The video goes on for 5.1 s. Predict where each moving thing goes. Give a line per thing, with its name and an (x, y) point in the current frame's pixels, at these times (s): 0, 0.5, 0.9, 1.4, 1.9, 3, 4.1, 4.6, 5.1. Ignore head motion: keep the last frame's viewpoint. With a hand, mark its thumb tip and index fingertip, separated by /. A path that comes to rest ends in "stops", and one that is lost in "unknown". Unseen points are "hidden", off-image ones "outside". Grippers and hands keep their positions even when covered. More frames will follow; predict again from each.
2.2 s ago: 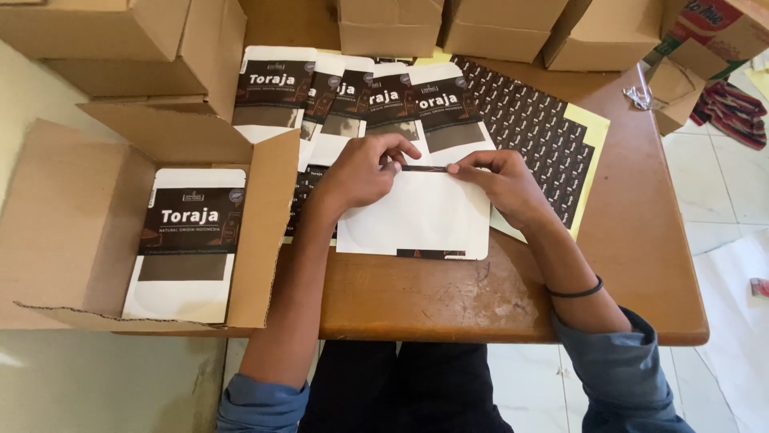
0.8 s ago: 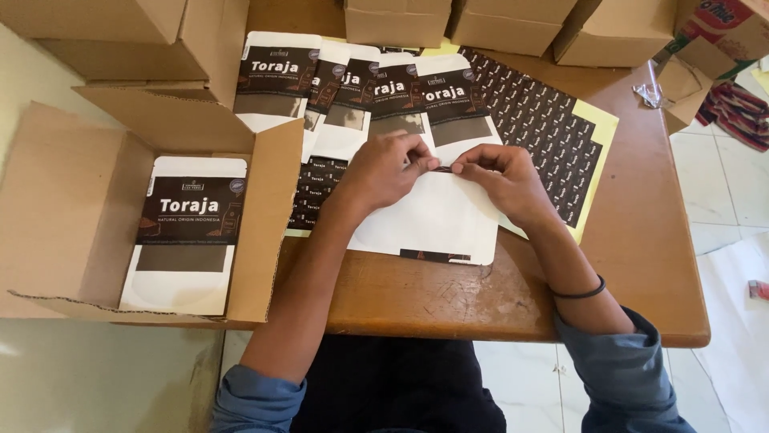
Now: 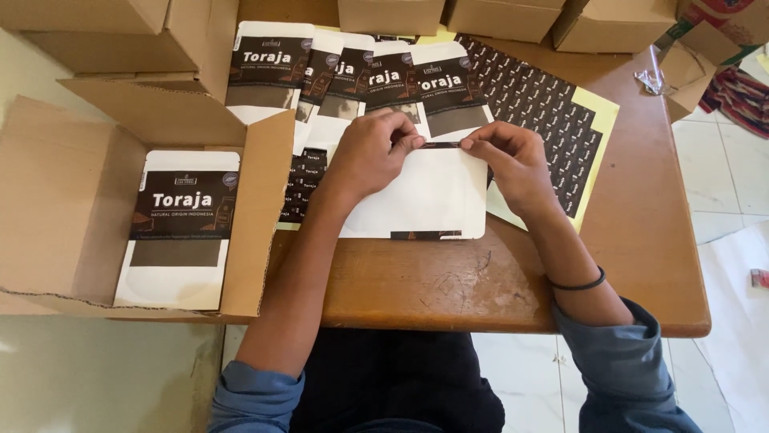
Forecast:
white pouch with dark Toraja label: (412, 192) (414, 192) (408, 199) (403, 195) (404, 192) (427, 163) (423, 168) (425, 180) (434, 179)
left hand: (421, 138)/(415, 143) (427, 136)/(419, 140) (432, 149)/(427, 153) (432, 147)/(423, 153) (423, 138)/(413, 142) (406, 120)/(395, 131) (420, 141)/(407, 121) (430, 145)/(415, 135) (445, 136)/(425, 146)
right hand: (464, 144)/(461, 143) (458, 146)/(455, 144) (453, 152)/(448, 151) (451, 158)/(448, 154) (447, 151)/(445, 151) (464, 130)/(463, 139) (469, 146)/(465, 153) (476, 134)/(473, 139) (432, 159)/(446, 142)

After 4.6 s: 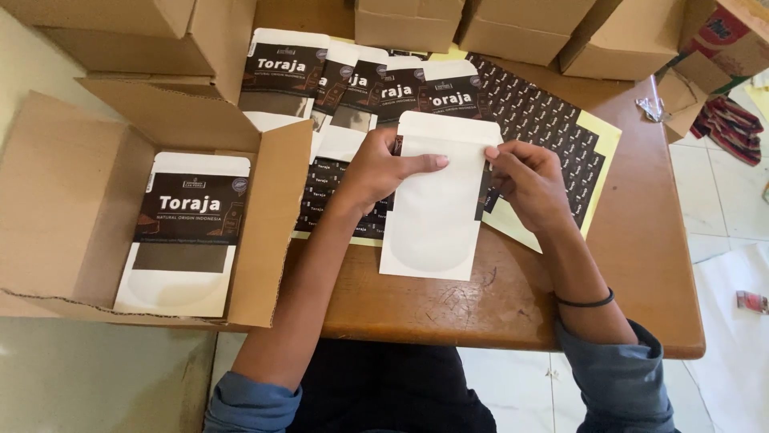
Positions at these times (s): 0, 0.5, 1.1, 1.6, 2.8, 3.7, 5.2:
white pouch with dark Toraja label: (437, 196) (449, 196) (454, 178) (466, 159) (453, 131) (446, 128) (446, 119)
left hand: (448, 164)/(431, 152) (463, 155)/(441, 163) (464, 127)/(435, 150) (461, 137)/(440, 164) (439, 162)/(429, 166) (440, 171)/(418, 155) (412, 154)/(418, 152)
right hand: (489, 153)/(485, 158) (449, 177)/(462, 161) (441, 188)/(458, 178) (480, 137)/(477, 150) (456, 168)/(459, 172) (460, 164)/(450, 172) (461, 175)/(456, 154)

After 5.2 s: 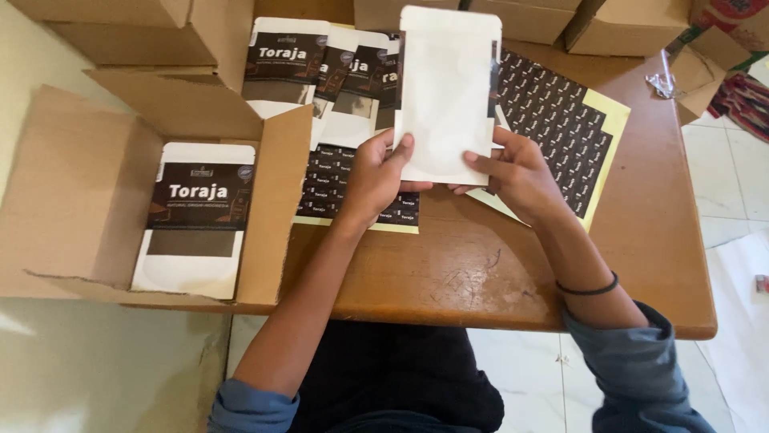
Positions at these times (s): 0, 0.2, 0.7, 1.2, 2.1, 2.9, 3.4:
white pouch with dark Toraja label: (446, 99) (450, 116) (427, 159) (398, 158) (422, 211) (413, 236) (416, 229)
left hand: (412, 135)/(418, 134) (431, 167)/(418, 156) (381, 209)/(395, 210) (363, 191)/(375, 199) (397, 255)/(400, 255) (381, 274)/(387, 271) (416, 313)/(382, 251)
right hand: (461, 154)/(456, 134) (461, 185)/(469, 147) (460, 223)/(452, 213) (489, 188)/(456, 193) (459, 268)/(482, 249) (458, 302)/(476, 288) (452, 291)/(470, 273)

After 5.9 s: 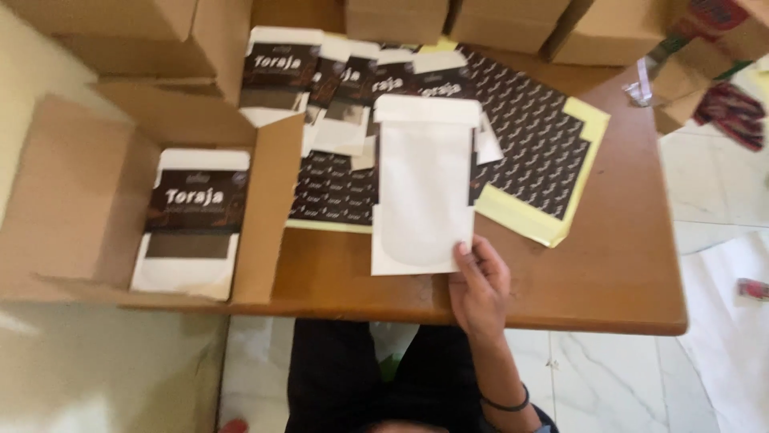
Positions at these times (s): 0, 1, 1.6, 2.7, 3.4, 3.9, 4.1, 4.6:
white pouch with dark Toraja label: (424, 186) (414, 185) (411, 198) (424, 225) (426, 238) (427, 253) (425, 258) (425, 272)
left hand: outside (426, 251)/(406, 235) (419, 256)/(400, 244) (423, 265)/(404, 267) (426, 272)/(406, 272) (428, 271)/(408, 266) (425, 263)/(402, 276) (427, 268)/(403, 276)
right hand: (462, 245)/(453, 230) (419, 251)/(437, 239) (405, 264)/(425, 231) (419, 263)/(436, 241) (422, 266)/(440, 253) (422, 265)/(442, 257) stops

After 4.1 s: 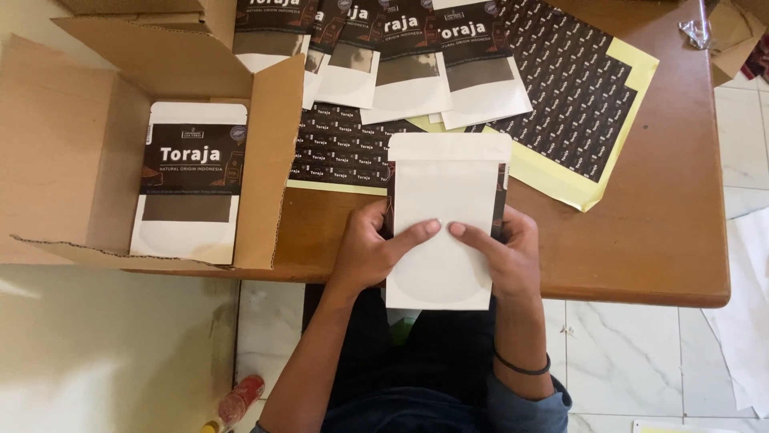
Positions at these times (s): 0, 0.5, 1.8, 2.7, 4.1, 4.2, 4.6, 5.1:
white pouch with dark Toraja label: (445, 221) (444, 236) (436, 255) (439, 208) (437, 151) (444, 143) (441, 124) (437, 94)
left hand: (446, 226)/(419, 240) (448, 232)/(420, 240) (434, 210)/(407, 233) (437, 139)/(411, 168) (393, 77)/(398, 115) (390, 74)/(397, 118) (385, 71)/(361, 121) (380, 72)/(365, 125)
right hand: (443, 229)/(463, 229) (440, 229)/(463, 225) (452, 215)/(462, 224) (461, 142)/(469, 158) (487, 100)/(488, 125) (492, 93)/(491, 119) (496, 85)/(499, 128) (485, 95)/(518, 139)

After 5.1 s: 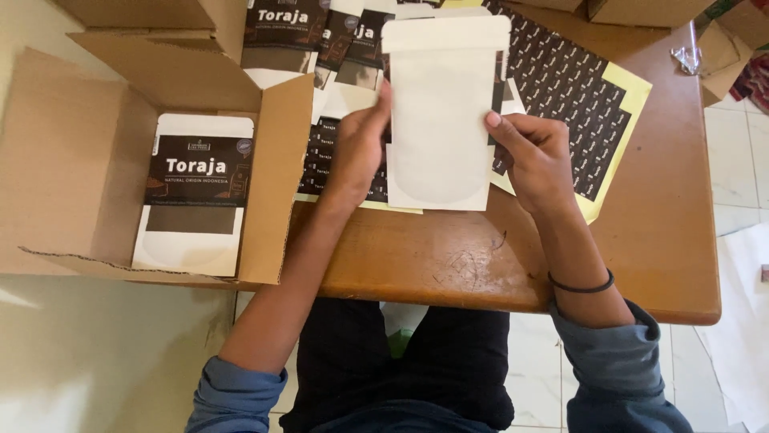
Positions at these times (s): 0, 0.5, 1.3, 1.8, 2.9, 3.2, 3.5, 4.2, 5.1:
white pouch with dark Toraja label: (442, 114) (433, 103) (445, 87) (462, 85) (453, 72) (456, 90) (453, 88) (445, 125) (451, 154)
left hand: (388, 92)/(371, 141) (380, 87)/(387, 139) (444, 176)/(417, 107) (428, 119)/(416, 79) (425, 126)/(427, 114) (448, 142)/(417, 157) (427, 122)/(399, 156) (446, 139)/(435, 124) (426, 119)/(418, 146)
right hand: (489, 116)/(520, 159) (455, 156)/(470, 167) (469, 129)/(478, 144) (503, 121)/(474, 142) (478, 123)/(475, 113) (461, 133)/(470, 114) (487, 117)/(472, 107) (458, 131)/(457, 119) (455, 143)/(463, 126)

